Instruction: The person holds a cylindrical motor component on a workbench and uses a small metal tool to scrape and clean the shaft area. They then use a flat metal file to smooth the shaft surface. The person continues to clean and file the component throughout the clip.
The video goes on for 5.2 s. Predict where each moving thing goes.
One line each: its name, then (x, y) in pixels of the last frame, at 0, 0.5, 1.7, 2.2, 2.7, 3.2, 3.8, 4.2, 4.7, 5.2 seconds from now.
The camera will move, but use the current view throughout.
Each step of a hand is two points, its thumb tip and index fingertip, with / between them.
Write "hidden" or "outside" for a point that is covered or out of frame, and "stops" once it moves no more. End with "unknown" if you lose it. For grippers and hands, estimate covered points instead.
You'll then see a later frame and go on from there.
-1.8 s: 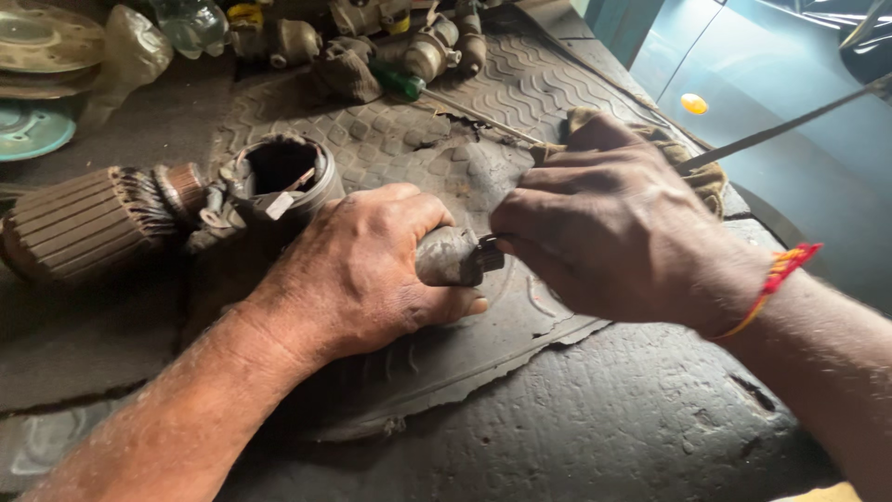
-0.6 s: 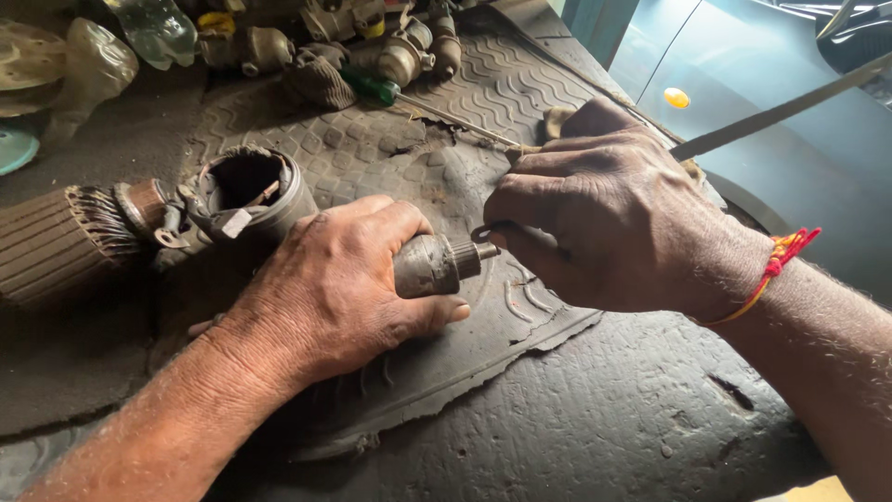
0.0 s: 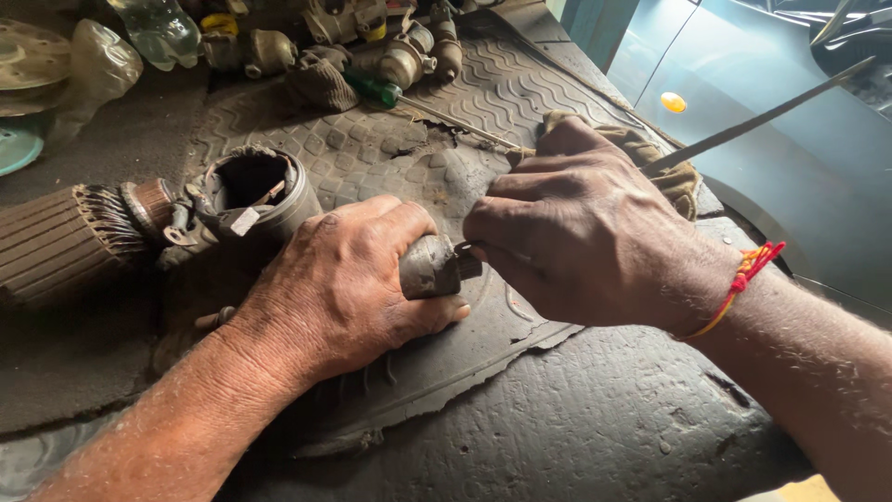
long flat metal hacksaw blade: (662, 165) (691, 166) (674, 155) (673, 162) (675, 160) (675, 158) (666, 164) (679, 156) (681, 156) (671, 161)
left hand: (489, 315)/(417, 259) (463, 314)/(422, 261) (461, 321)/(421, 238) (472, 323)/(416, 258) (471, 311)/(425, 259) (477, 310)/(426, 259) (482, 306)/(420, 260) (474, 306)/(412, 260) (475, 305)/(420, 242) (476, 317)/(427, 246)
right hand: (480, 253)/(490, 248) (516, 247)/(532, 258) (497, 211)/(503, 206) (484, 249)/(495, 244) (494, 255)/(501, 245) (481, 243)/(499, 243) (472, 254)/(489, 249) (489, 242)/(513, 254) (494, 229)/(504, 221) (491, 245)/(497, 236)

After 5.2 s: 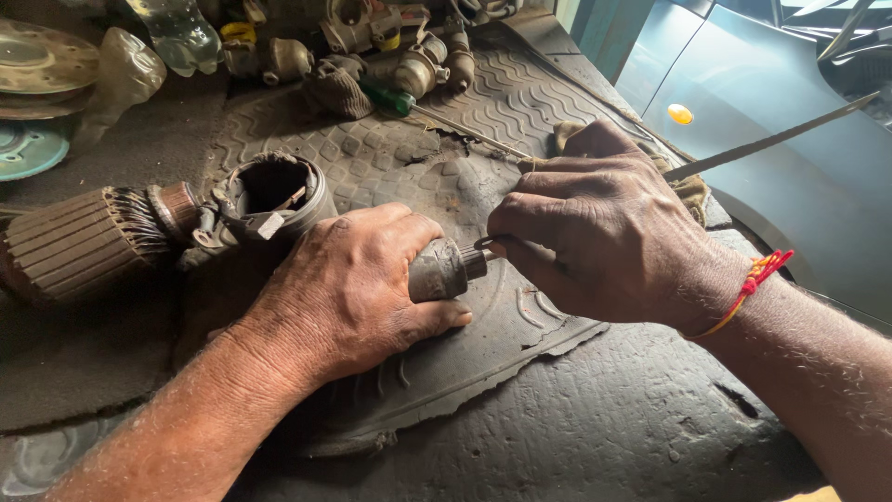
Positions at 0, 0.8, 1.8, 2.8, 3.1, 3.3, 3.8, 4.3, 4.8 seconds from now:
long flat metal hacksaw blade: (680, 173) (675, 175) (701, 168) (684, 173) (682, 170) (673, 172) (709, 166) (707, 166) (689, 172)
left hand: (484, 323)/(436, 252) (485, 327)/(441, 250) (479, 327)/(437, 247) (488, 332)/(432, 256) (488, 331)/(433, 258) (490, 329)/(431, 255) (472, 313)/(441, 234) (485, 326)/(436, 258) (492, 330)/(432, 259)
right hand: (501, 252)/(507, 243) (486, 260)/(500, 256) (513, 238)/(522, 234) (500, 252)/(507, 246) (496, 255)/(503, 250) (486, 256)/(495, 252) (527, 222)/(526, 214) (513, 233)/(524, 221) (509, 253)/(514, 245)

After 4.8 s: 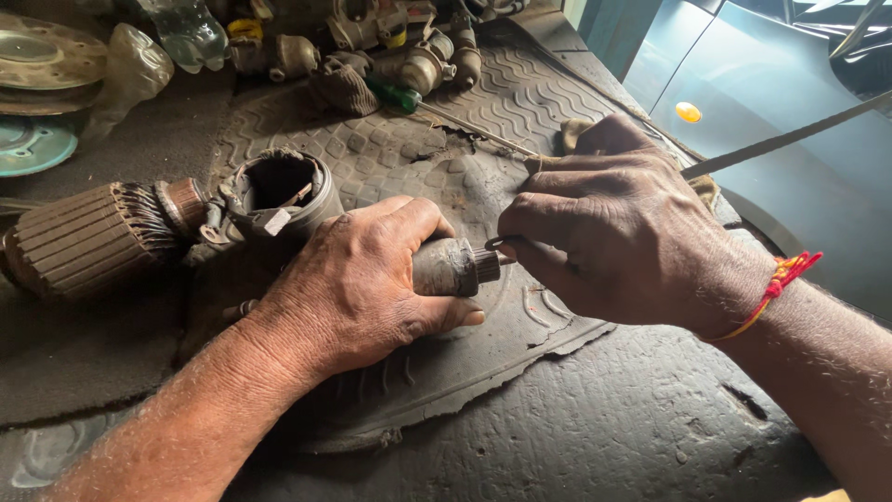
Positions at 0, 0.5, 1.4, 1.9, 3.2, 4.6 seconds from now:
left hand: (496, 328)/(437, 257) (498, 329)/(433, 260) (484, 314)/(445, 242) (498, 328)/(436, 266) (493, 314)/(451, 239) (506, 320)/(442, 249)
right hand: (515, 251)/(519, 243) (501, 248)/(508, 248) (526, 231)/(532, 222) (517, 246)/(521, 240) (524, 249)/(531, 256) (505, 256)/(505, 247)

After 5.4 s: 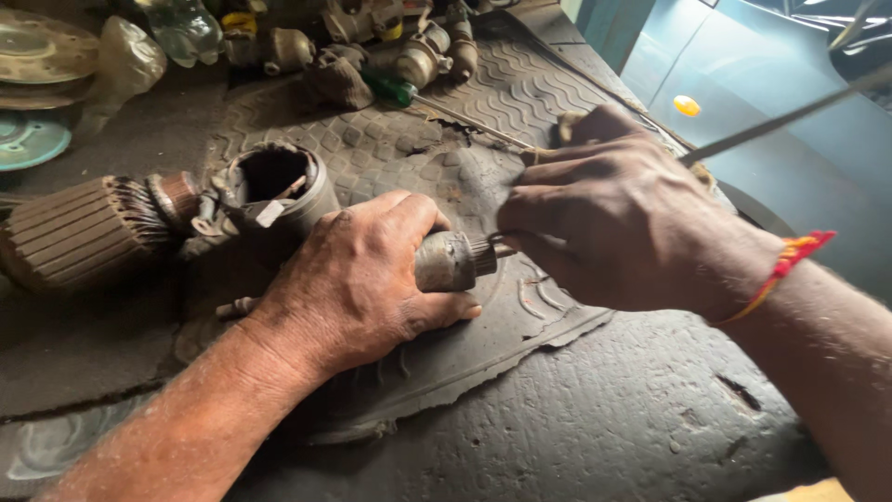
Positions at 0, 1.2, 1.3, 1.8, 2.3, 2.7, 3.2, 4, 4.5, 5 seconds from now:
long flat metal hacksaw blade: (698, 155) (693, 160) (690, 160) (690, 157) (682, 159) (682, 159) (705, 154) (692, 159) (694, 154) (679, 162)
left hand: (490, 309)/(434, 250) (499, 311)/(431, 241) (499, 309)/(434, 241) (492, 310)/(436, 235) (502, 311)/(432, 241) (498, 308)/(435, 240) (495, 316)/(446, 230) (489, 319)/(446, 247) (477, 312)/(436, 247) (483, 314)/(439, 246)
right hand: (505, 244)/(505, 237) (512, 239)/(513, 232) (510, 239)/(512, 232) (511, 245)/(514, 234) (499, 252)/(508, 242) (506, 249)/(514, 248) (526, 226)/(527, 220) (512, 243)/(513, 234) (518, 243)/(522, 235) (490, 247)/(500, 242)

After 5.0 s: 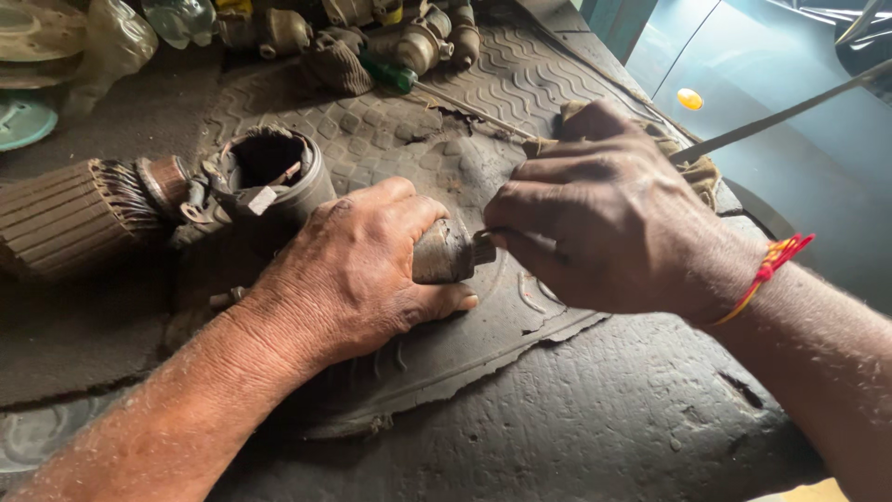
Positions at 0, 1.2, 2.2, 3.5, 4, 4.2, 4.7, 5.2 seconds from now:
long flat metal hacksaw blade: (687, 155) (717, 145) (700, 155) (721, 144) (712, 151) (710, 152) (693, 158) (688, 158)
left hand: (483, 307)/(439, 237) (474, 308)/(434, 255) (481, 309)/(437, 232) (475, 313)/(434, 237) (481, 317)/(448, 240) (494, 321)/(450, 249) stops
right hand: (492, 240)/(501, 234) (529, 214)/(526, 206) (514, 231)/(519, 228) (541, 226)/(548, 229) (520, 224)/(527, 217) (518, 227)/(527, 222) (499, 234)/(508, 236) (497, 244)/(507, 238)

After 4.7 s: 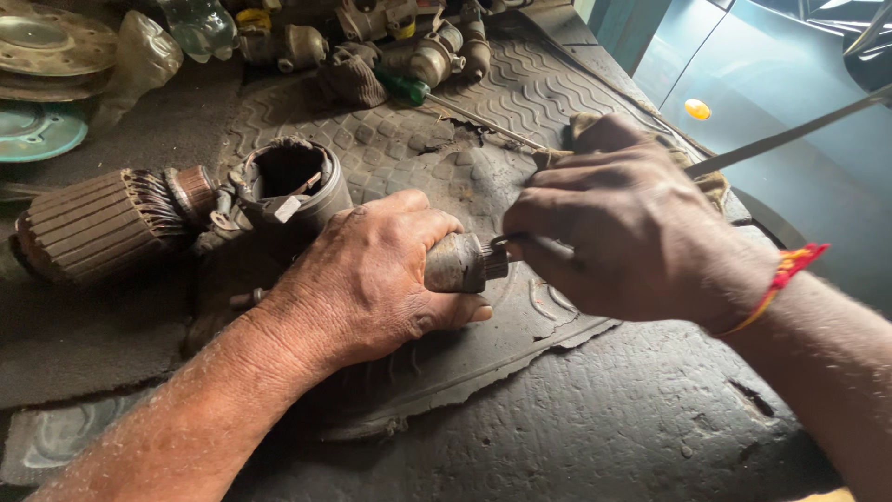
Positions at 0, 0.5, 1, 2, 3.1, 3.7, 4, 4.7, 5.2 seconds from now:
long flat metal hacksaw blade: (701, 169) (697, 168) (731, 160) (713, 166) (704, 167) (745, 150) (724, 166) (701, 166) (717, 162)
left hand: (503, 322)/(463, 252) (500, 321)/(463, 256) (493, 322)/(454, 253) (504, 330)/(448, 255) (507, 327)/(443, 265) (510, 324)/(463, 249) (493, 330)/(452, 243) (509, 327)/(455, 246) (498, 317)/(441, 259)
right hand: (509, 242)/(518, 244) (508, 252)/(518, 246) (549, 235)/(557, 236) (529, 248)/(536, 242) (506, 251)/(520, 252) (545, 206)/(545, 202) (534, 243)/(545, 236) (511, 255)/(526, 252) (536, 246)/(545, 248)

